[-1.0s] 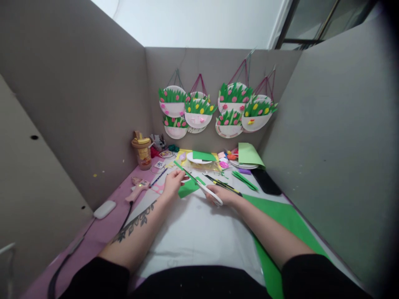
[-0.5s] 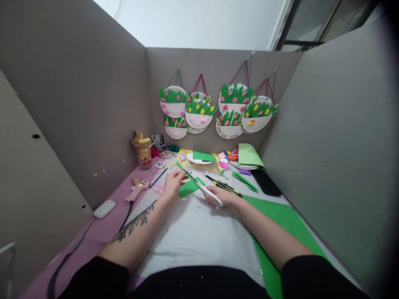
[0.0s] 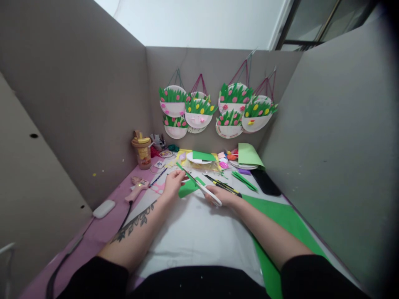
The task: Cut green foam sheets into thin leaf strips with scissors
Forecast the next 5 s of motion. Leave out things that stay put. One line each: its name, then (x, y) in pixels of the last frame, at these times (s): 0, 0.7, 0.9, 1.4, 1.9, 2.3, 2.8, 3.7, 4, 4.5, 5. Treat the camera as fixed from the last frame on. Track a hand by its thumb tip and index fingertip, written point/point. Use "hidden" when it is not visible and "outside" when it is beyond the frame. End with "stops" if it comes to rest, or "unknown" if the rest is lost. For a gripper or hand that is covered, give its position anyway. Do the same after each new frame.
thin green foam strip: (187, 173) (189, 175) (189, 175) (191, 177) (192, 179) (194, 183) (194, 185) (195, 184) (193, 175) (201, 189) (200, 186)
left hand: (187, 171)/(185, 175) (187, 171)/(186, 175) (187, 171)/(186, 175) (188, 172)/(187, 176) (188, 172)/(186, 175) (189, 174)/(188, 176) (189, 174)/(187, 177) (188, 173)/(185, 176) (183, 169)/(182, 172) (197, 179)/(195, 181) (202, 187)/(200, 190)
right hand: (206, 200)/(207, 197) (205, 201)/(207, 198) (206, 200)/(207, 198) (206, 200)/(207, 197) (206, 201)/(207, 198) (206, 200)/(207, 197) (208, 199)/(209, 197) (206, 190)/(211, 189) (210, 188)/(211, 188) (202, 192)/(200, 195) (201, 190)/(203, 194)

